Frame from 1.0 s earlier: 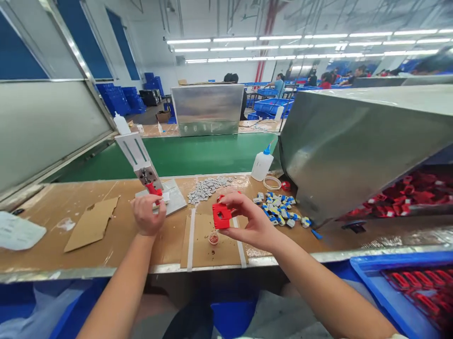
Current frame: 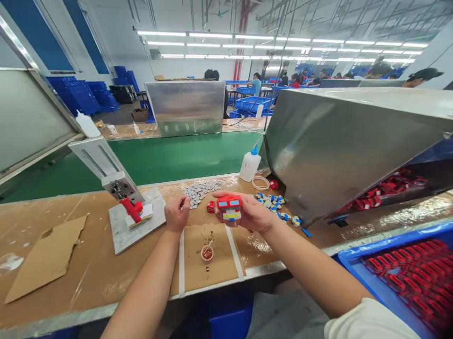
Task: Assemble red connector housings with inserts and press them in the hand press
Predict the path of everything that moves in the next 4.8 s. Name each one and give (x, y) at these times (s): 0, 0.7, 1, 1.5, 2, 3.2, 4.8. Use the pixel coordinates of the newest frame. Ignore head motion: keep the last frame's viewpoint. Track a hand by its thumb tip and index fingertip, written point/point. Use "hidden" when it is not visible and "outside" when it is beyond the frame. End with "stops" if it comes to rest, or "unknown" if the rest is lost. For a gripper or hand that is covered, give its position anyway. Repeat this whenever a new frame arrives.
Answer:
red housing with blue-yellow insert: (229, 209) (223, 158) (223, 158) (223, 158) (223, 158) (223, 158) hidden
red connector housing: (211, 206) (208, 211) (217, 209) (219, 217) (214, 222) (187, 218) (203, 215)
thin applicator stick: hidden hidden (208, 247) (211, 245) (217, 226) (212, 247) (212, 247)
left hand: (187, 198)/(190, 202) (208, 208)/(208, 202) (214, 212)/(215, 199) (210, 222)/(204, 206) (199, 209)/(204, 213) (173, 196)/(181, 208) (191, 201)/(193, 210)
right hand: (239, 202)/(214, 196) (223, 196)/(222, 196) (210, 235)/(222, 236) (209, 246)/(221, 249) (220, 218)/(232, 226) (201, 209)/(207, 216) (198, 212)/(197, 216)

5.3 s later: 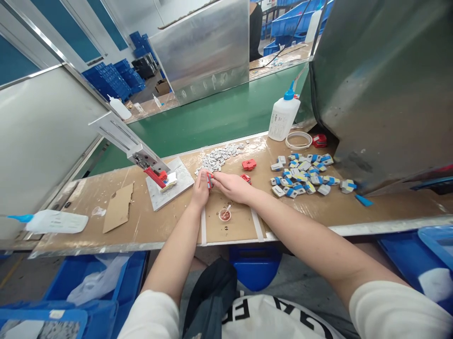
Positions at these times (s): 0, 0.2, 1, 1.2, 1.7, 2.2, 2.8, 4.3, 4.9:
thin applicator stick: (227, 210) (227, 210) (227, 210) (227, 210) (227, 210) (228, 209) (227, 206) (223, 182) (223, 197)
right hand: (213, 181)/(215, 186) (213, 183)/(214, 187) (213, 187)/(216, 191) (213, 187)/(214, 191) (213, 188)/(214, 189) (227, 211)/(240, 211) (227, 200)/(238, 199) (222, 176)/(236, 181) (220, 214)/(236, 214)

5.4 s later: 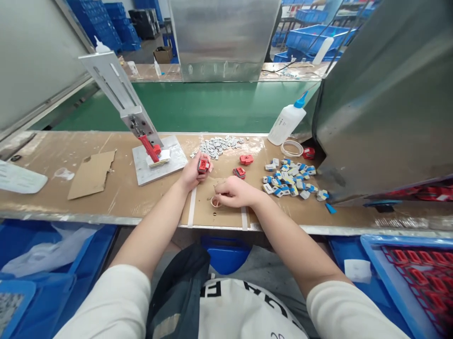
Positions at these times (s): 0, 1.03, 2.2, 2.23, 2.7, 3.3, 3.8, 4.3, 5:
red connector housing: (203, 165) (214, 169) (207, 166) (207, 165) (207, 164) (207, 162) (196, 164) (116, 176) (128, 156)
thin applicator stick: (215, 196) (220, 165) (222, 198) stops
blue, yellow and white insert: hidden hidden (271, 176) (270, 175) (223, 157) (215, 161) (202, 163) (130, 172) hidden
red hand press lever: (149, 149) (149, 149) (149, 149) (149, 149) (149, 149) (149, 149) (149, 149) (150, 153) (122, 83)
left hand: (204, 147)/(209, 162) (216, 153)/(216, 167) (208, 151)/(210, 161) (208, 152)/(210, 161) unknown
right hand: (216, 198)/(228, 200) (222, 162)/(233, 176) (265, 180)/(266, 179) (263, 179)/(264, 178) (225, 155)/(223, 151) (211, 166)/(213, 159) (198, 164)/(199, 158) (142, 141)/(152, 159) (151, 154)/(159, 142)

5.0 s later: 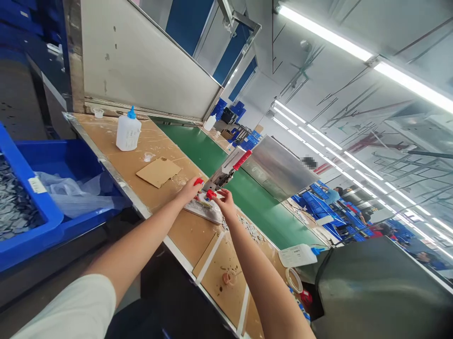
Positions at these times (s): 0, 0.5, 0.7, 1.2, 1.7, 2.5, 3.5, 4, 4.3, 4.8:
red connector housing: (199, 182) (207, 188) (210, 191) (210, 192) (209, 192) (210, 193) (218, 194) stops
red connector housing: (252, 262) (252, 262) (252, 262) (252, 262) (252, 262) (252, 262) (235, 241) (234, 247) stops
red housing with blue-yellow insert: (211, 195) (205, 228) (209, 227) stops
thin applicator stick: (232, 276) (232, 276) (232, 276) (232, 276) (232, 276) (232, 276) (231, 268) (248, 270) (255, 256) (253, 267)
red hand press lever: (242, 160) (242, 160) (242, 160) (232, 192) (227, 197) (219, 192) stops
left hand: (203, 184)/(203, 178) (208, 196)/(207, 186) (211, 198)/(210, 189) (212, 200)/(212, 192) (212, 200)/(212, 191) (204, 190)/(208, 188) (244, 255)/(245, 243) (242, 261)/(243, 249) stops
right hand: (214, 195)/(221, 190) (202, 228)/(205, 223) (224, 198)/(227, 193) (228, 188)/(228, 183) (224, 201)/(221, 194) (255, 229)/(251, 219) (237, 265)/(239, 275) (259, 263)/(262, 280) (263, 254)/(266, 272) (261, 260)/(263, 278)

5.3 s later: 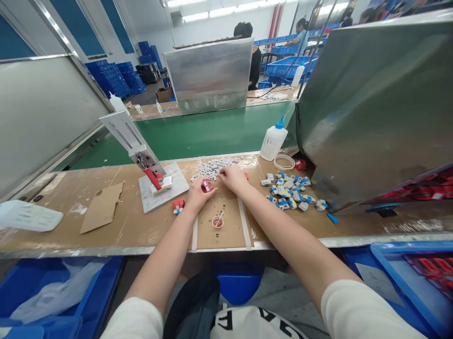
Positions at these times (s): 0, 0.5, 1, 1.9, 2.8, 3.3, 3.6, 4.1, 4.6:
right hand: (220, 177)/(220, 180) (219, 179)/(219, 180) (213, 183)/(213, 182) (216, 185)/(214, 186) (217, 186)/(214, 186) (215, 185)/(215, 183) (215, 186)/(218, 192) (213, 189)/(216, 194) (213, 191)/(215, 194)

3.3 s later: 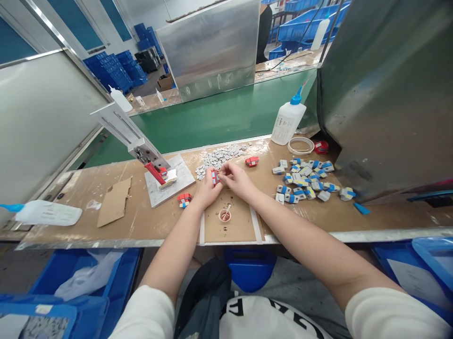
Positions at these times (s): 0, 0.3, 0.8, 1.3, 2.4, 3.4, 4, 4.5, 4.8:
thin applicator stick: (227, 211) (227, 211) (227, 211) (227, 211) (224, 210) (229, 175) (228, 193) (225, 210) (227, 194)
left hand: (218, 183)/(217, 173) (218, 178)/(219, 172) (216, 182)/(217, 174) (217, 182)/(215, 174) (226, 185)/(220, 172) (231, 193)/(226, 179) stops
right hand: (220, 176)/(220, 174) (220, 178)/(224, 184) (218, 180)/(222, 186) (218, 183)/(221, 186) (224, 210)/(233, 211) (230, 171)/(242, 177) (230, 185)/(242, 187) (228, 211)/(238, 204) (229, 187)/(240, 188)

